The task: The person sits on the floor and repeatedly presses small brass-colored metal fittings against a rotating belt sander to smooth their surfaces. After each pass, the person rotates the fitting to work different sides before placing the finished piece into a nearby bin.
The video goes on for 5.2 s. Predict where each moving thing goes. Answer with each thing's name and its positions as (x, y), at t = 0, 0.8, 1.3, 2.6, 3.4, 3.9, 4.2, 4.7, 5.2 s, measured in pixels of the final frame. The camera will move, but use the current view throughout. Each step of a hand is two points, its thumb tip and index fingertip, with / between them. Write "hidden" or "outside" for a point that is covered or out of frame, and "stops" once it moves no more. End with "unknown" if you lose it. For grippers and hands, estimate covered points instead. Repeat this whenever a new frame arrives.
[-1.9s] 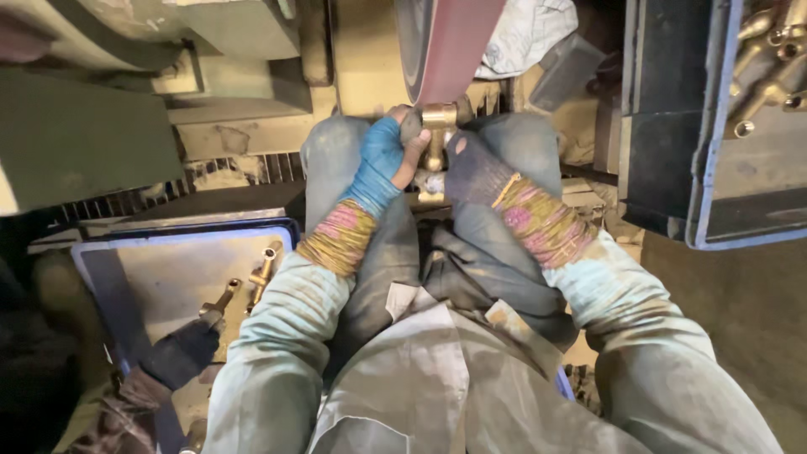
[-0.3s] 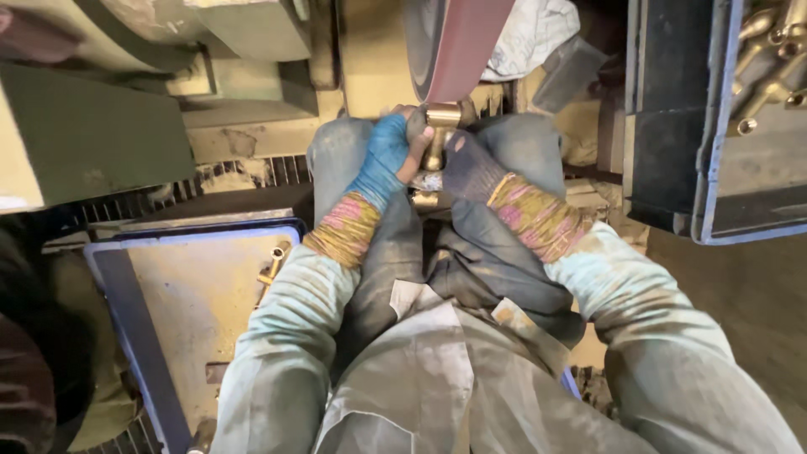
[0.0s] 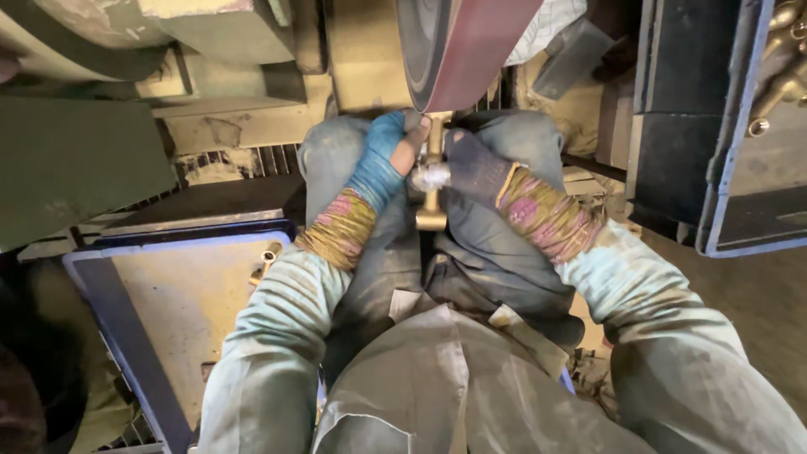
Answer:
brass pipe fitting: (432, 166) (432, 266) (435, 265) (434, 172) (434, 157) (435, 185) (436, 179) (439, 173) (440, 212)
small grey rag: (412, 122) (352, 250) (362, 219) (408, 133) (409, 149) (409, 161) (409, 146) (411, 164) (413, 183)
left hand: (427, 123)/(429, 123) (357, 252)/(372, 233) (387, 251)/(387, 219) (422, 133)/(419, 121) (418, 117)/(430, 117) (424, 168)/(426, 144) (426, 152)/(428, 133) (423, 133)/(426, 127) (427, 196)/(426, 170)
right hand: (426, 183)/(419, 159) (428, 284)/(436, 250) (513, 264)/(463, 234) (426, 186)/(418, 142) (435, 174)/(428, 138) (425, 203)/(422, 169) (420, 197)/(416, 167) (433, 179)/(424, 158) (454, 200)/(453, 169)

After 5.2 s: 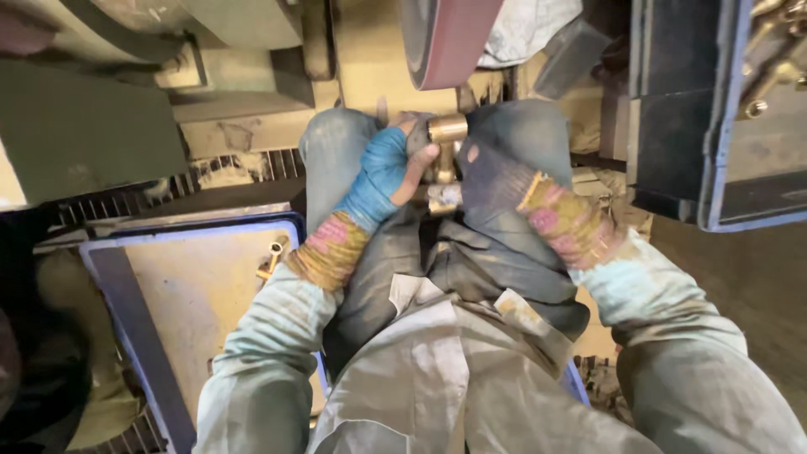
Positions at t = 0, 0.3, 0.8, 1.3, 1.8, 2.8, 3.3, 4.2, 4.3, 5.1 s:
brass pipe fitting: (445, 164) (441, 132) (442, 129) (447, 137) (454, 175) (440, 121) (442, 140) (441, 128) (441, 120) (460, 190)
small grey rag: (419, 134) (420, 98) (419, 99) (418, 101) (420, 162) (416, 117) (414, 100) hidden hidden (438, 165)
left hand: (432, 146)/(432, 121) (434, 105)/(433, 88) (429, 88)/(432, 93) (437, 115)/(443, 93) (460, 174)/(435, 142) (424, 88)/(435, 90) (429, 102)/(434, 95) (431, 87)/(435, 96) (429, 88)/(437, 93) (453, 177)/(449, 144)
right hand: (460, 151)/(459, 121) (431, 141)/(425, 109) (437, 132)/(428, 100) (448, 133)/(448, 95) (462, 180)/(443, 153) (436, 135)/(420, 119) (436, 160)/(423, 140) (437, 147)/(424, 128) (438, 145)/(424, 126) (436, 221)/(439, 179)

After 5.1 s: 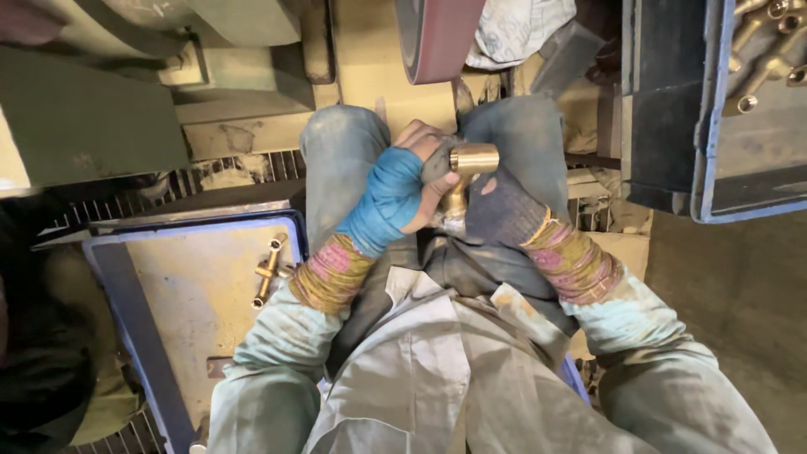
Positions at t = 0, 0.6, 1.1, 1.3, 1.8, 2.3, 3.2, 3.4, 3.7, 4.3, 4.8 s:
brass pipe fitting: (462, 187) (491, 161) (486, 63) (473, 38) (484, 48) (495, 57) (504, 171) (501, 121) (481, 51) (488, 57) (493, 63)
small grey rag: (439, 161) (409, 171) (425, 151) (430, 139) (434, 153) (424, 142) (414, 189) (416, 177) (428, 145) (428, 149) (420, 145)
left hand: (454, 173)/(449, 141) (420, 188)/(425, 164) (452, 125)/(445, 126) (449, 101)/(443, 113) (448, 100)/(442, 109) (446, 95)/(441, 107) (432, 158)/(438, 166) (438, 142)/(442, 149) (452, 109)/(447, 111) (447, 92)/(443, 106) (447, 89)/(439, 110)
right hand: (438, 218)/(440, 177) (537, 144)/(496, 137) (478, 62)/(491, 42) (468, 47)/(482, 28) (455, 43)/(471, 22) (456, 71)/(471, 49) (514, 158)/(504, 137) (509, 121)/(497, 105) (475, 61)/(488, 42) (448, 41)/(463, 18) (463, 95)/(477, 73)

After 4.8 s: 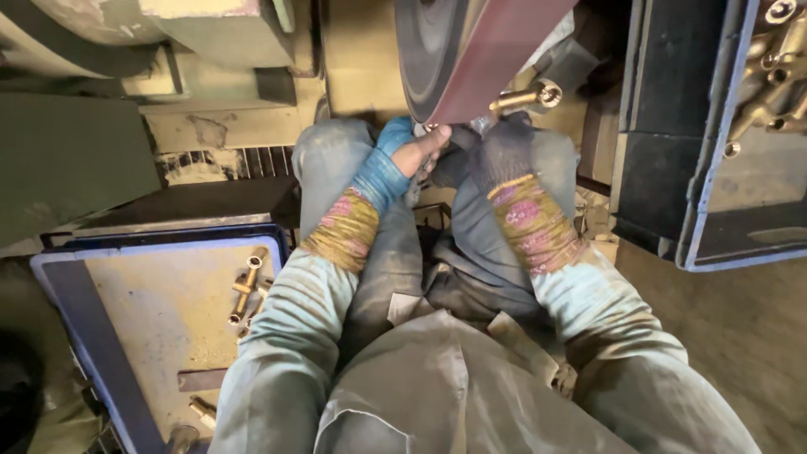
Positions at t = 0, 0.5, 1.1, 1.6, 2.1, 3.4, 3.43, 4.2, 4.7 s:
brass pipe fitting: (496, 107) (505, 155) (469, 228) (485, 103) (494, 76) (504, 186) (502, 198) (284, 228) (245, 287)
small grey rag: (415, 183) (423, 169) (406, 211) (418, 176) (431, 183) (413, 194) (419, 179) (201, 241) (216, 250)
left hand: (447, 130)/(437, 149) (446, 191)/(443, 168) (423, 221)/(424, 220) (448, 179)/(444, 166) (454, 137)/(446, 139) (447, 197)/(440, 200) (444, 204)/(442, 206) (228, 258)/(215, 224) (240, 252)/(229, 253)
right hand: (462, 134)/(478, 112) (494, 182)/(502, 160) (494, 275)/(497, 228) (493, 127)/(497, 106) (478, 92)/(498, 74) (469, 199)/(480, 191) (467, 214)/(477, 206) (410, 275)/(422, 248) (481, 250)/(500, 237)

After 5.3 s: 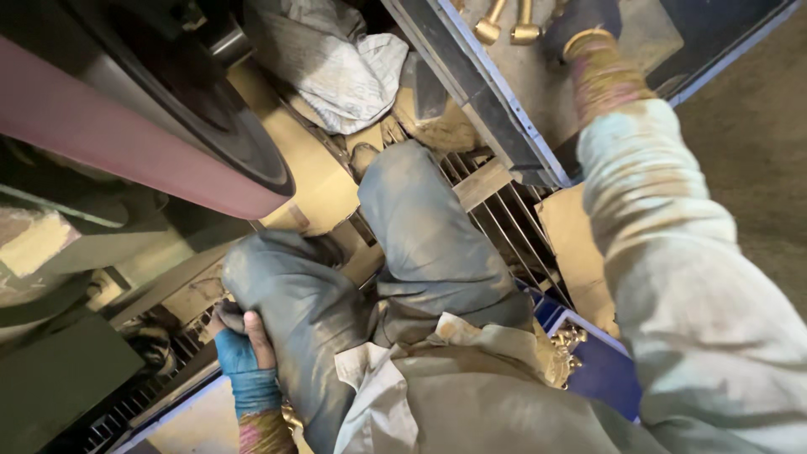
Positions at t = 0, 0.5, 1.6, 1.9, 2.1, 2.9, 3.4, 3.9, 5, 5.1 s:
brass pipe fitting: hidden (583, 50) (318, 236) (325, 229) (327, 232) (320, 229) (332, 227) (327, 211) (327, 234) (326, 228)
small grey rag: (231, 315) (229, 309) (281, 217) (289, 208) (289, 211) (289, 212) (288, 204) hidden (288, 214) (289, 210)
left hand: (251, 310)/(234, 300) (244, 302)/(231, 292) (295, 214)/(291, 203) (302, 207)/(299, 199) (304, 207)/(304, 199) (302, 210)/(291, 200) (299, 199)/(304, 196) (304, 193)/(310, 183) (297, 207)/(304, 204) (298, 204)/(308, 201)
right hand: (554, 32)/(572, 22) (574, 87)/(570, 65) (316, 265)/(298, 237) (320, 255)/(305, 230) (326, 256)/(310, 231) (315, 251)/(306, 231) (342, 233)/(334, 218) (335, 227)/(327, 207) (319, 253)/(307, 224) (318, 247)/(304, 218)

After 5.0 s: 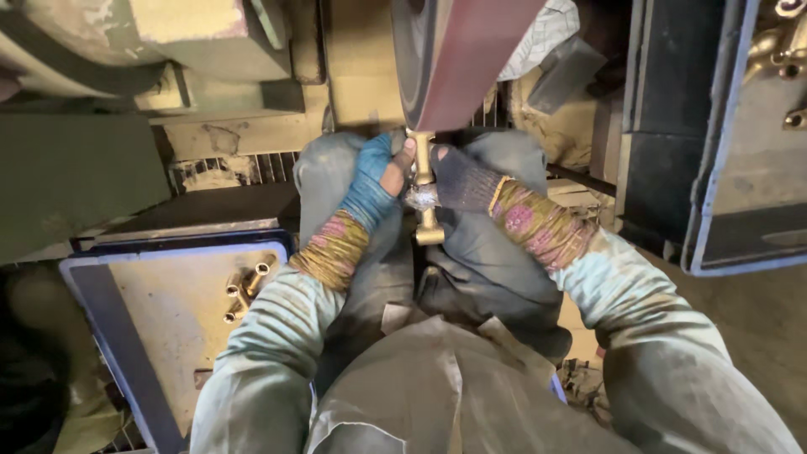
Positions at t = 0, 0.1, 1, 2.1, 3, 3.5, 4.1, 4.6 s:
brass pipe fitting: (425, 183) (426, 177) (431, 237) (431, 172) (428, 184) (430, 159) (441, 217) (445, 291)
small grey rag: (397, 141) (397, 137) (396, 211) hidden (408, 140) (398, 155) (383, 179) (367, 231)
left hand: (411, 140)/(416, 140) (410, 136)/(419, 139) (441, 230)/(421, 196) (415, 134)/(428, 135) (423, 144)/(422, 128) (421, 129)/(432, 130) (392, 195)/(393, 173) (400, 261)/(391, 228)
right hand: (411, 198)/(413, 163) (413, 192)/(413, 155) (440, 253)/(440, 236) (430, 183)/(412, 166) (423, 205)/(408, 187) (431, 187)/(416, 163) (448, 213)/(459, 183) (484, 284)/(483, 244)

